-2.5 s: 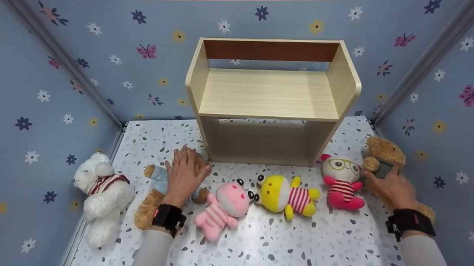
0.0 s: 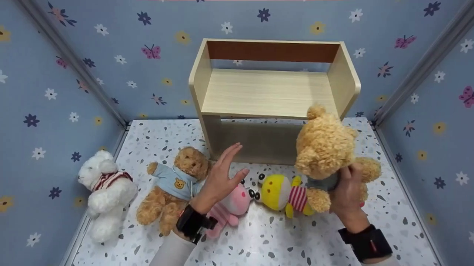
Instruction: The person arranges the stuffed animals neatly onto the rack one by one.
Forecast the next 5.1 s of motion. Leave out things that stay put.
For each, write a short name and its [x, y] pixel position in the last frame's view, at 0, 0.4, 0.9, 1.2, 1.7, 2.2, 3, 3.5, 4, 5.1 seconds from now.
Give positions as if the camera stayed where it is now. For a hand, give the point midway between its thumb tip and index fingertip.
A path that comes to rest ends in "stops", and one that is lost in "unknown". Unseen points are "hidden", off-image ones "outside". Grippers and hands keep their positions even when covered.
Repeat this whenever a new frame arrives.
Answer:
tan teddy bear in dark green shirt: [330, 168] [298, 166] [282, 165] [271, 168] [265, 178] [269, 174] [291, 135] [291, 135] [289, 135] [289, 139]
left hand: [240, 154] [251, 157] [251, 150] [242, 146] [242, 147] [237, 147] [243, 190] [242, 189] stops
right hand: [327, 161] [294, 170] [276, 176] [282, 168] [270, 184] [276, 180] [297, 133] [291, 127] [286, 138] [287, 154]

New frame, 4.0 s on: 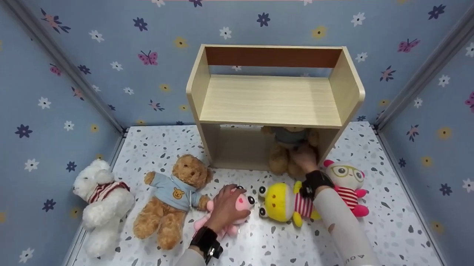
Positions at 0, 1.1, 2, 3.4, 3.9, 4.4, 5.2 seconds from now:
brown teddy bear in light blue shirt: [173, 195] [173, 195] [173, 195] [177, 196] [188, 176] [223, 180] [246, 181]
left hand: [243, 197] [243, 195] [186, 168] [165, 175] [174, 162] [202, 162] [224, 162]
right hand: [287, 144] [289, 161] [311, 171] [313, 172] [307, 170] [274, 177] [255, 176]

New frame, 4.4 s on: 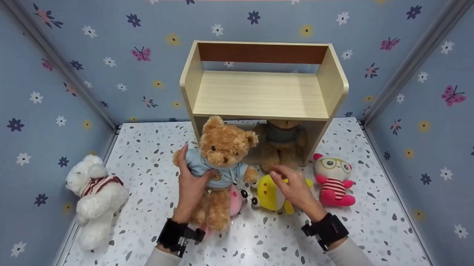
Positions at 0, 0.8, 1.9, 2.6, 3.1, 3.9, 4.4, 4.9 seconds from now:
brown teddy bear in light blue shirt: [216, 170] [238, 172] [246, 145] [238, 142] [244, 135] [252, 135] [248, 139] [247, 139]
left hand: [195, 154] [216, 154] [229, 145] [223, 140] [229, 128] [238, 131] [235, 141] [228, 139]
right hand: [265, 168] [246, 167] [250, 141] [263, 155] [269, 156] [270, 159] [267, 157] [271, 153]

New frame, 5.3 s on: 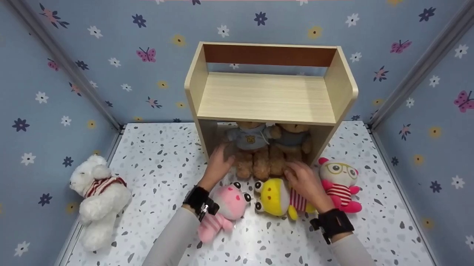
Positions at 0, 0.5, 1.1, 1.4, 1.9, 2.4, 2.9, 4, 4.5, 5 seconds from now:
white teddy bear in red striped shirt: [102, 197] [102, 197] [102, 197] [102, 197] [100, 197] [106, 195] [121, 174] [213, 172] [223, 177] [235, 174]
left hand: [227, 146] [189, 147] [113, 151] [98, 163] [97, 181] [100, 186] [116, 170] [210, 171] [230, 198] [228, 183]
right hand: [279, 164] [279, 172] [280, 175] [280, 175] [279, 174] [278, 174] [278, 172] [261, 159] [259, 158] [264, 159]

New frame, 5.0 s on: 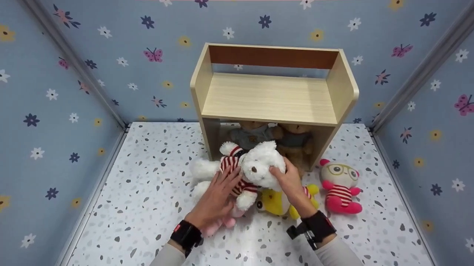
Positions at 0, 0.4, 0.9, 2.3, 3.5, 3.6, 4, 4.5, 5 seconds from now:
white teddy bear in red striped shirt: [237, 172] [243, 174] [235, 174] [233, 156] [231, 144] [232, 144] [230, 140] stops
left hand: [230, 181] [225, 165] [224, 171] [226, 156] [228, 151] [234, 153] [236, 148] [234, 140] [236, 155]
right hand: [266, 158] [271, 153] [254, 143] [249, 167] [245, 164] stops

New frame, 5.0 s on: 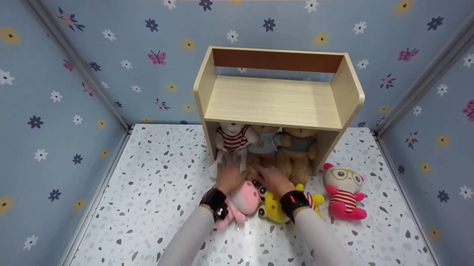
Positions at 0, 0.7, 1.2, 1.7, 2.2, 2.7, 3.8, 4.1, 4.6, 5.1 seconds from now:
pink frog plush: [238, 204] [238, 204] [235, 205] [235, 207] [234, 209] [238, 196] [262, 181] [266, 180] [292, 154] [317, 108]
left hand: [239, 158] [227, 178] [226, 186] [227, 196] [224, 198] [226, 186] [247, 182] [250, 181] [241, 184] [229, 188]
right hand: [246, 166] [257, 165] [275, 168] [278, 171] [278, 175] [274, 177] [268, 171] [272, 169] [301, 144] [326, 102]

